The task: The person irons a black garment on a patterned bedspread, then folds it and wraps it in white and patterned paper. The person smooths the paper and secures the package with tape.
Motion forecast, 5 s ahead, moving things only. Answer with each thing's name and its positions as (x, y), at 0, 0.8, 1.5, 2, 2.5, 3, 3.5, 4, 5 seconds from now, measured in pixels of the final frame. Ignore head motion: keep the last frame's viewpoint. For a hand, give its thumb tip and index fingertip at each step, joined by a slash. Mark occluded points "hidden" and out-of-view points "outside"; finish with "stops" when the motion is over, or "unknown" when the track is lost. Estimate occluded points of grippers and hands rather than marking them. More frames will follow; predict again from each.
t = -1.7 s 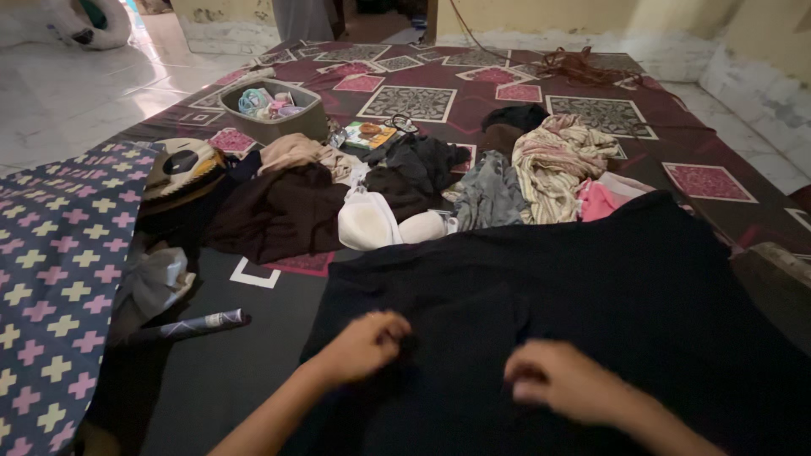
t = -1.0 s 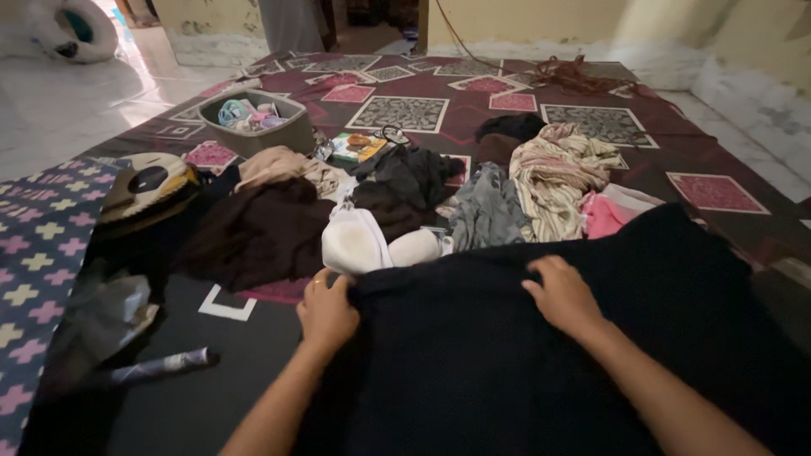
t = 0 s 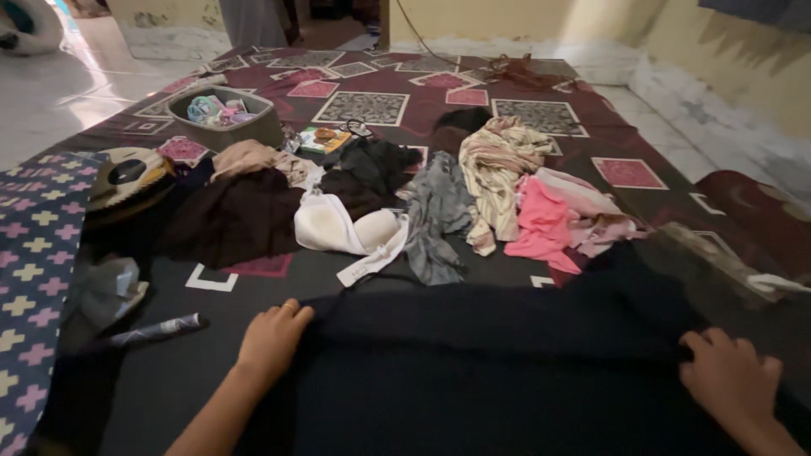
black garment: (494, 367) (516, 383) (510, 379) (525, 381) (529, 377) (514, 351) (543, 370) (543, 381) (547, 400)
left hand: (295, 334)/(308, 315) (285, 349)/(295, 329) (551, 405)/(550, 360) (519, 385)/(534, 380) (537, 400)/(533, 394) (519, 324)/(517, 299) (558, 331)/(547, 303) (600, 375)/(578, 333) outside/(672, 448)
right hand: (690, 377)/(693, 353) (721, 407)/(680, 372) (723, 375)/(722, 341) outside/(791, 422) outside (654, 298)/(652, 285) (651, 300)/(660, 289) (747, 367)/(773, 354) outside

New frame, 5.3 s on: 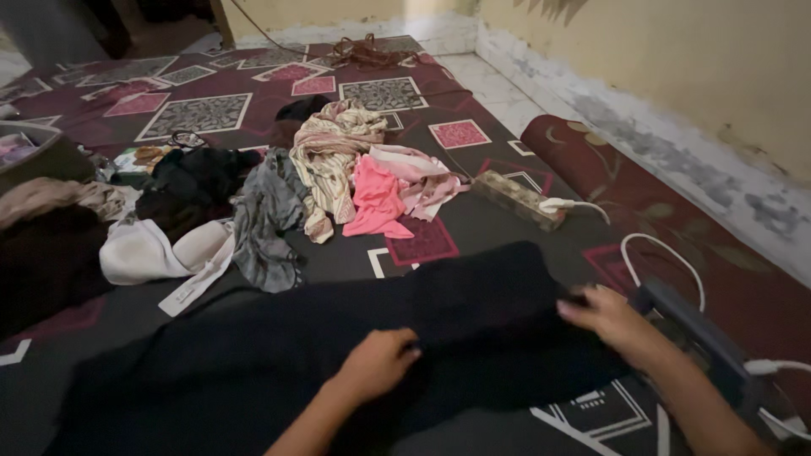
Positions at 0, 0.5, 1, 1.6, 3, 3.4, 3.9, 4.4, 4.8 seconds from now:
black garment: (355, 355) (354, 350) (362, 351) (351, 376) (296, 375) (325, 370) (290, 384) (302, 378) (325, 367)
left hand: (417, 355)/(417, 344) (363, 323)/(355, 329) (397, 312)/(384, 296) (233, 333)/(211, 317) (63, 406)/(63, 401) (51, 413)/(64, 394) outside/(9, 405) (47, 382)/(38, 369) (75, 360)/(56, 368)
right hand: (568, 311)/(569, 313) (533, 323)/(513, 292) (489, 312)/(491, 284) (491, 279)/(506, 257) (320, 261)/(318, 245) (398, 326)/(394, 297) (302, 351)/(274, 336) (235, 361)/(242, 332) (242, 351)/(250, 312)

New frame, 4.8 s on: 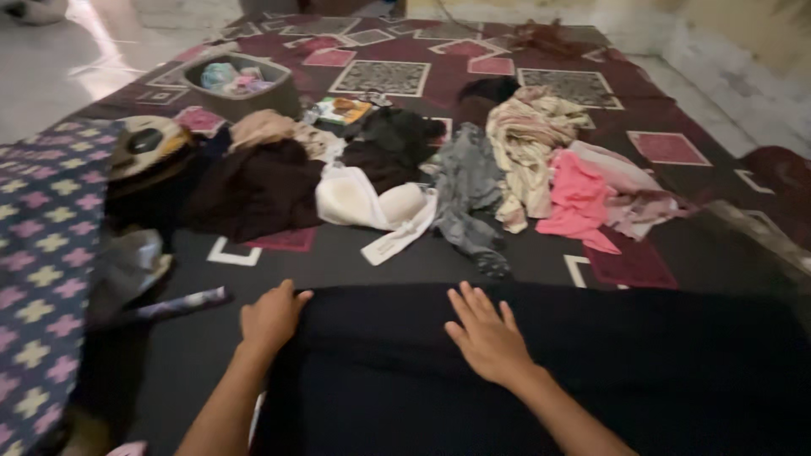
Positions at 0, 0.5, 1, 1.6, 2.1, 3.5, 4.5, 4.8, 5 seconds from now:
electric clothes iron: outside outside outside outside (798, 418) outside outside outside outside
left hand: (308, 292)/(290, 293) (369, 319)/(351, 292) (455, 324)/(438, 316) (580, 360)/(560, 348) (577, 362)/(554, 333) (554, 363)/(531, 305) (549, 362)/(528, 305) (520, 328)/(500, 288) (407, 324)/(389, 301)
right hand: (450, 330)/(456, 294) (574, 332)/(585, 302) outside (795, 413)/outside (730, 389)/(774, 379) (771, 376)/outside outside outside (803, 397)/outside

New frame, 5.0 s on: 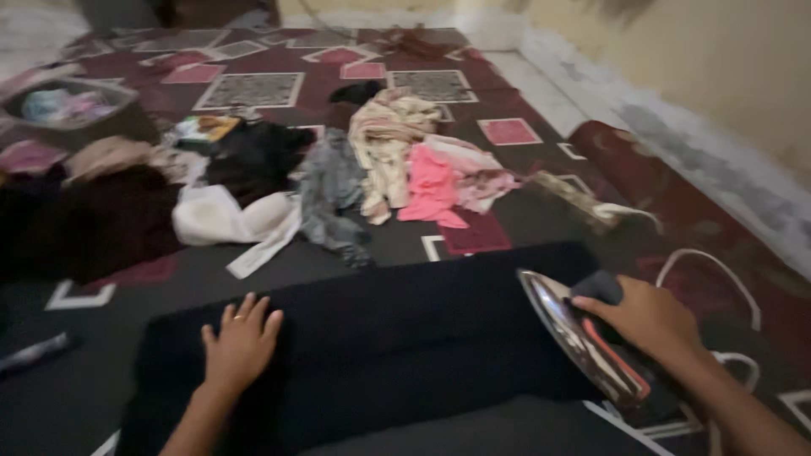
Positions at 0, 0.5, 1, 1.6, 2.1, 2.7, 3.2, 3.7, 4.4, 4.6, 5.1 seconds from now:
black garment: (387, 345) (387, 345) (387, 345) (387, 345) (387, 345) (387, 345) (387, 345) (387, 345) (387, 345) (387, 345) (440, 332)
electric clothes iron: (589, 332) (246, 343) (144, 371) (87, 417) outside (256, 303) (366, 308) (538, 302) (771, 366) (774, 360) (682, 331)
left hand: (278, 318)/(262, 300) (147, 373)/(144, 367) (74, 376)/(86, 363) (24, 400)/(73, 372) (68, 372)/(82, 369) (204, 342)/(180, 321) (208, 346)/(187, 324) (283, 312)/(261, 293) (502, 323)/(483, 294) (522, 318)/(513, 302) (498, 312)/(504, 297)
right hand: (576, 303)/(598, 297) (247, 302)/(284, 285) (182, 327)/(224, 305) (119, 372)/(166, 344) (230, 442)/(274, 398) (265, 262)/(300, 247) (368, 273)/(402, 254) (524, 263)/(553, 252) (750, 333)/(790, 334) (741, 322)/(789, 312) (587, 291)/(599, 284)

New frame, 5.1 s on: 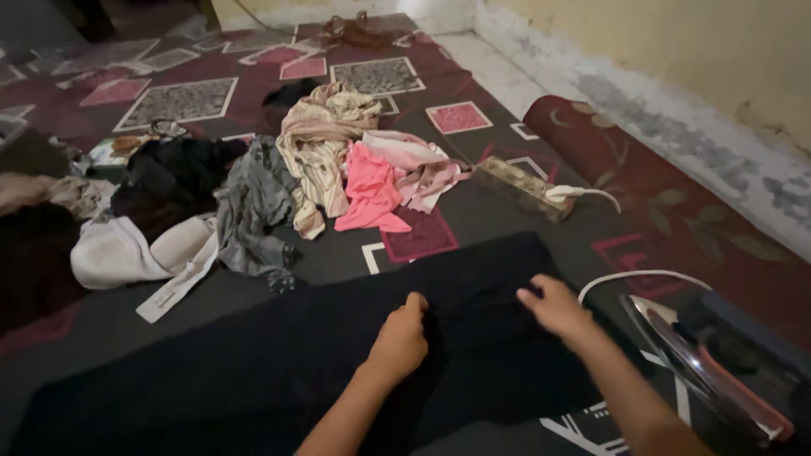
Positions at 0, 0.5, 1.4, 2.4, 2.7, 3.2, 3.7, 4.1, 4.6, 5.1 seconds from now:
black garment: (355, 361) (315, 390) (279, 399) (405, 353) (405, 351) (405, 351) (405, 355) (366, 381) (331, 397) (331, 397)
electric clothes iron: (722, 367) (722, 367) (722, 367) (722, 367) (722, 367) (722, 367) (722, 367) (722, 367) (722, 367) (691, 358)
left hand: (417, 330)/(423, 311) (395, 381)/(394, 332) (58, 383)/(61, 367) (276, 396)/(260, 355) (280, 405)/(269, 363) (281, 344)/(261, 318) (243, 378)/(236, 378) (175, 407)/(167, 402) (291, 402)/(254, 366) (449, 357)/(419, 312)
right hand: (515, 292)/(529, 280) (463, 313)/(479, 281) (44, 367)/(48, 396) (365, 359)/(387, 304) (350, 342)/(363, 292) (301, 360)/(324, 319) (302, 362)/(325, 321) (253, 397)/(281, 354) (424, 329)/(434, 302) (701, 330)/(720, 296)

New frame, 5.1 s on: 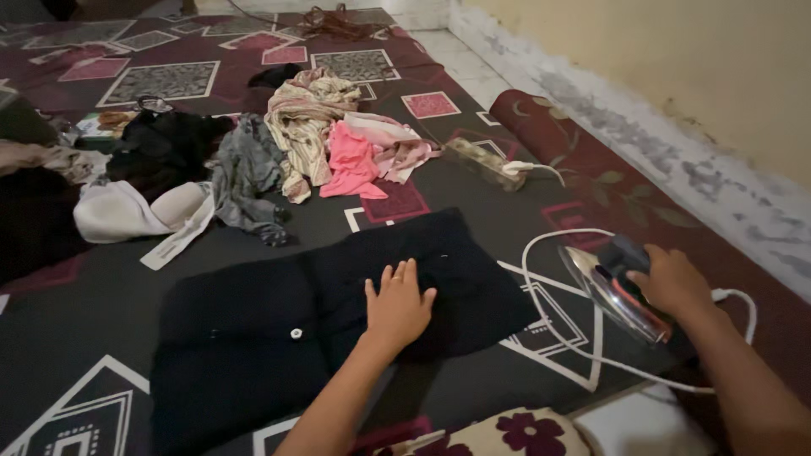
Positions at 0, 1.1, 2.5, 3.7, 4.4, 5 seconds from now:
electric clothes iron: (618, 289) (262, 304) (274, 288) (390, 295) (396, 300) (361, 314)
left hand: (432, 292)/(408, 259) (177, 361)/(160, 359) (81, 329)/(75, 324) (256, 346)/(256, 331) (310, 320)/(312, 314) (51, 356)/(61, 337)
right hand: (633, 277)/(649, 250) (205, 307)/(242, 267) (222, 284)/(261, 250) (351, 283)/(390, 265) (362, 286)/(401, 267) (327, 309)/(359, 277)

